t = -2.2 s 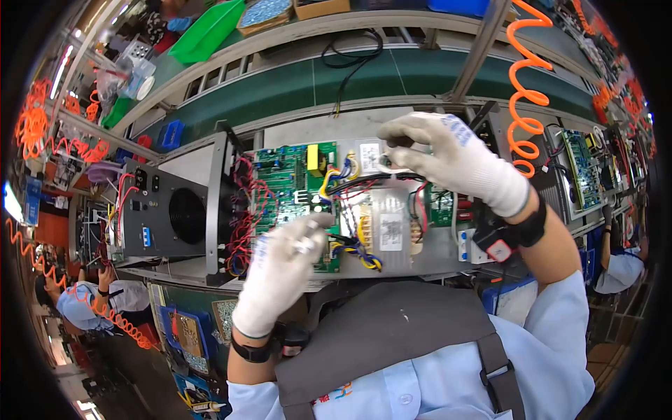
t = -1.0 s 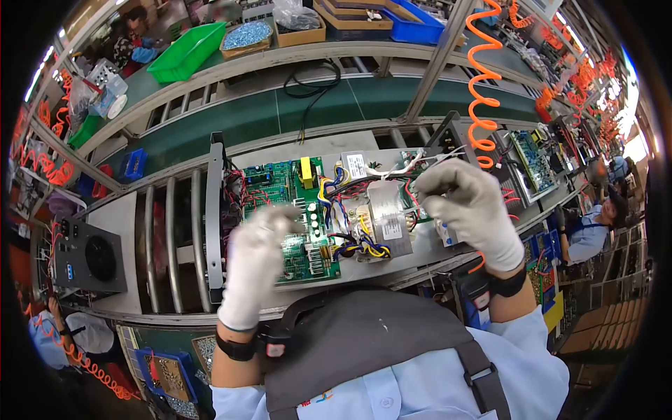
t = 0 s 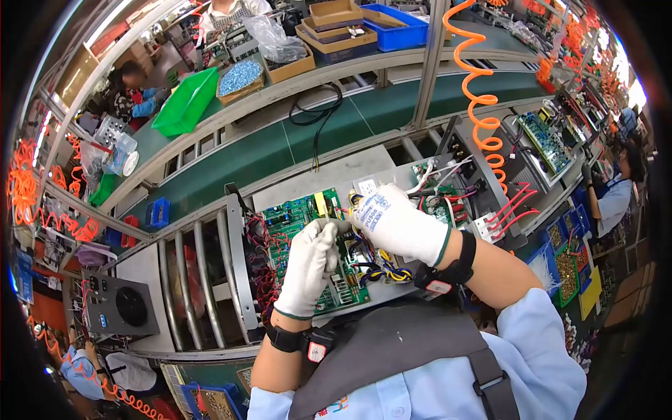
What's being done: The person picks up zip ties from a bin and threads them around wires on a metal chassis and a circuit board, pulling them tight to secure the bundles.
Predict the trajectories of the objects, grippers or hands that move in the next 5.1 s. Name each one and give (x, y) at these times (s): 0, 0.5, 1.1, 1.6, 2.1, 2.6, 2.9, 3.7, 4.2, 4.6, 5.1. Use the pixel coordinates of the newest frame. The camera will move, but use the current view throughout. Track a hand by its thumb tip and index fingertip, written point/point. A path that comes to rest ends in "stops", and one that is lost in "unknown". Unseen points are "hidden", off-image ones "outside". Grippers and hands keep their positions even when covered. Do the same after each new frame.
bunch of white zip ties: (321, 237) (327, 232) (335, 224) (345, 216) (339, 199) (344, 199) (340, 196) (342, 202) (350, 208) (344, 219) (346, 215)
white zip tie: (348, 216) (353, 215) (354, 224) (356, 222) (359, 212) (360, 210) (358, 213) (368, 217) (371, 213) (364, 203) hidden
left hand: (333, 223)/(346, 231) (338, 220)/(346, 225) (350, 231)/(357, 232) (353, 228)/(352, 234) (357, 220)/(354, 225) (356, 220)/(358, 224) (358, 219)/(355, 222) (363, 216)/(358, 227) (376, 220)/(365, 227) (362, 228)/(350, 226) (358, 232)/(354, 219)
right hand: (364, 223)/(364, 220) (369, 222)/(369, 213) (376, 233)/(376, 227) (374, 230)/(377, 222) (377, 219)/(375, 212) (372, 216)/(374, 210) (370, 219)/(376, 215) (384, 224)/(378, 220) (378, 224)/(376, 219) (372, 197)/(366, 195) (347, 214)/(344, 213)

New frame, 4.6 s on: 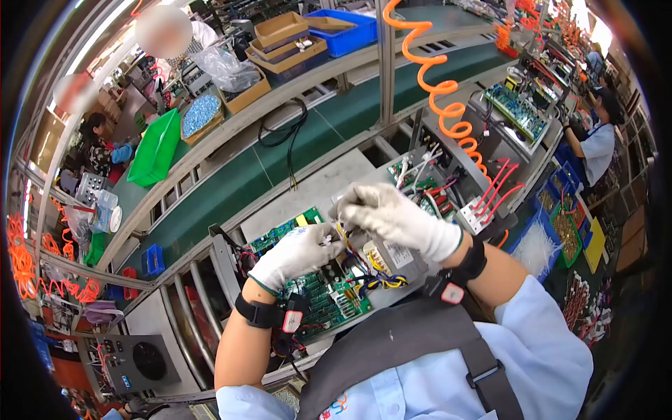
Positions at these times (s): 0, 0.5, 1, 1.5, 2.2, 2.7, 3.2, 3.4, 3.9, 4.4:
metal chassis with circuit board and wires: (354, 257) (354, 257) (354, 257) (352, 257) (362, 257) (313, 282) stops
bunch of white zip ties: (326, 240) (326, 237) (327, 233) (210, 333) (218, 351) (315, 378) (312, 370) (311, 367) (271, 362) (281, 354)
white zip tie: (340, 223) hidden hidden hidden (344, 241) stops
white zip tie: hidden hidden hidden hidden hidden hidden hidden (297, 373) (271, 339) (269, 340)
left hand: (345, 246)/(334, 245) (343, 249)/(336, 237) (345, 241)/(338, 232) (218, 310)/(212, 296) (216, 331)/(214, 323) (317, 374)/(313, 358) (339, 373)/(335, 358) (308, 371)/(310, 359) (281, 375)/(284, 366) (275, 353)/(271, 343)
right hand: (346, 216)/(340, 215) (324, 240)/(322, 239) (521, 224)/(533, 201) (480, 244)/(480, 221) (479, 277)/(485, 260) (323, 385)/(303, 376) (328, 369)/(318, 364) (310, 364)/(302, 361) (280, 338)/(270, 331) (272, 344)/(268, 333)

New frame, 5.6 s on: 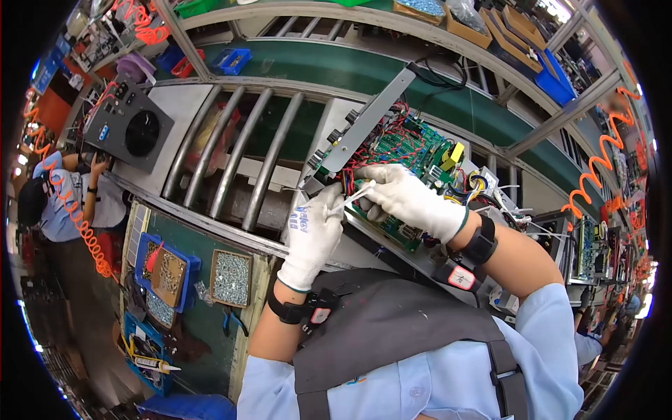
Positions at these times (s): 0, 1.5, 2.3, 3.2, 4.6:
bunch of white zip ties: (352, 197) (337, 192) (346, 196) (366, 202) (384, 251)
white zip tie: (348, 189) (361, 191) (359, 192) (360, 168) (359, 183)
left hand: (336, 202)/(338, 189) (353, 202)/(354, 199) (351, 200)/(350, 201) (354, 203)/(336, 185) (392, 256)/(395, 259)
right hand: (361, 188)/(352, 180) (377, 184)/(373, 186) (370, 197)/(367, 196) (384, 152)/(377, 157) (413, 239)/(400, 231)

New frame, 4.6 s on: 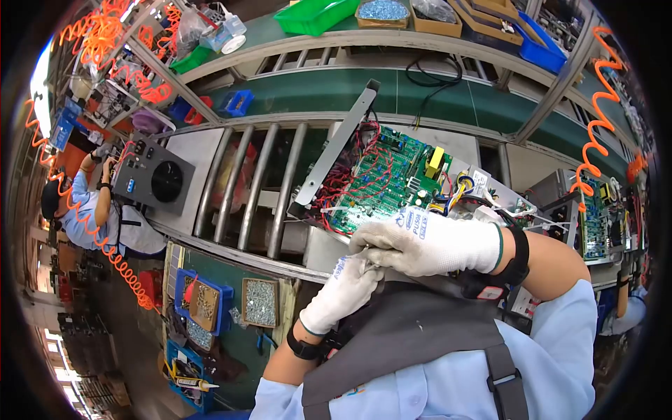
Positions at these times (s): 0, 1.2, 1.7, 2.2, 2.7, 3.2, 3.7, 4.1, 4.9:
bunch of white zip ties: (368, 267) (346, 236) (338, 197) (335, 194) (361, 197) (340, 184) (338, 181) (341, 186) (346, 196)
left hand: (375, 270)/(380, 272) (358, 219)/(366, 221) (349, 196)/(360, 204) (348, 192)/(358, 195) (375, 210)/(375, 201) (353, 188)/(345, 195) (350, 176)/(357, 186) (352, 183)/(360, 191) (345, 188)/(360, 191)
right hand: (373, 255)/(363, 249) (363, 171)/(367, 169) (358, 164)/(357, 162) (355, 169)/(353, 165) (362, 173)/(353, 171) (358, 167)/(354, 162) (356, 167)/(352, 161) (361, 167)/(359, 160) (366, 169)/(364, 167)

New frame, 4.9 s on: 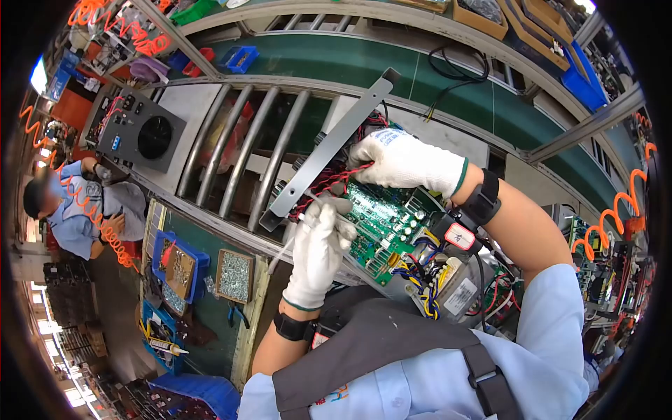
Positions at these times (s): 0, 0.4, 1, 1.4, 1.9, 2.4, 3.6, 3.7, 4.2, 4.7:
bunch of white zip ties: (331, 211) (360, 228) (340, 216) (339, 213) (342, 213) (334, 200) (330, 211) (332, 212) (272, 238) (274, 222)
white zip tie: (279, 255) (298, 226) (323, 188) (342, 178) (334, 183) (339, 185) (352, 188) (352, 189) (346, 182) (334, 195)
left hand: (330, 202)/(348, 205) (354, 220)/(352, 208) (339, 211)/(328, 200) (344, 197)/(346, 206) (343, 198)/(347, 210) (345, 198)/(348, 205) (354, 202)/(354, 203) (355, 202)/(354, 201) (350, 204)/(311, 189) (338, 194)/(320, 191)
right hand: (361, 178)/(359, 173) (353, 187)/(349, 180) (354, 192)/(349, 178) (362, 160)/(355, 158) (351, 178)/(344, 168) (347, 178)/(350, 174) (364, 181)/(360, 176) (363, 186)/(359, 182) (360, 175)/(354, 174) (357, 206)/(350, 202)

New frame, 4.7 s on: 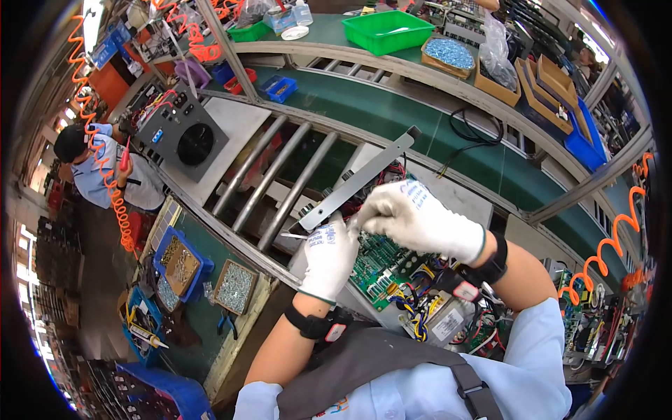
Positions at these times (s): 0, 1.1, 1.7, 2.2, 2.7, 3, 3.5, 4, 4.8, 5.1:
bunch of white zip ties: (296, 236) (379, 301) hidden hidden hidden hidden hidden hidden hidden hidden
white zip tie: (353, 222) hidden (357, 197) stops
left hand: (355, 223)/(340, 219) (391, 302)/(394, 290) (351, 261)/(354, 247) (393, 238)/(395, 223) (381, 235)/(384, 222) (383, 242)/(388, 229) (388, 234)/(391, 218) (381, 231)/(383, 219) (375, 238)/(385, 224) (373, 230)/(379, 213)
right hand: (372, 229)/(367, 226) (397, 301)/(401, 285) (415, 262)/(424, 258) (411, 186)/(411, 180) (409, 190)/(402, 184) (404, 199)/(408, 197) (391, 195)/(390, 196) (392, 185)/(395, 185) (385, 188)/(391, 184) (396, 177)/(398, 173)

